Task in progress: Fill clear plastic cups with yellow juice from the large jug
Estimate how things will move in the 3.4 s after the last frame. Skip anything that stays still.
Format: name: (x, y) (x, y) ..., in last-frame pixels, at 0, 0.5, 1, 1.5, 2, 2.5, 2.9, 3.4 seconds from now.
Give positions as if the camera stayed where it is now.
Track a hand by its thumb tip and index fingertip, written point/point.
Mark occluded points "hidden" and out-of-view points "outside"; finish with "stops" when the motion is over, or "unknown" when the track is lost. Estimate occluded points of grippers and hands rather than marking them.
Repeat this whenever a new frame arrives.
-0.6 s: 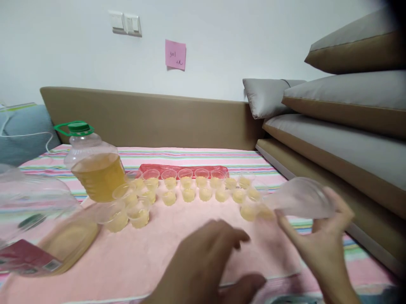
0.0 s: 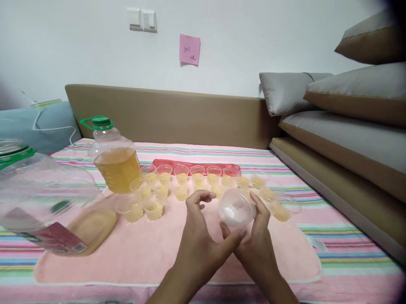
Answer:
stack of clear plastic cups: (237, 210) (231, 212) (228, 213) (224, 213) (223, 214) (222, 218) (230, 211) (339, 199)
empty clear plastic cup: hidden hidden hidden hidden (221, 207) (218, 207) (176, 185) (199, 216)
left hand: (237, 228)/(212, 197) (234, 224)/(210, 197) (232, 223)/(209, 197) (228, 219)/(202, 195) (224, 216)/(200, 194) (222, 214)/(200, 194) (178, 195)/(142, 179) (204, 220)/(191, 202)
right hand: (224, 221)/(252, 193) (222, 222)/(247, 195) (220, 223)/(243, 197) (217, 223)/(240, 198) (218, 222)/(240, 199) (216, 224)/(235, 200) (223, 221)/(244, 197) (308, 202)/(364, 199)

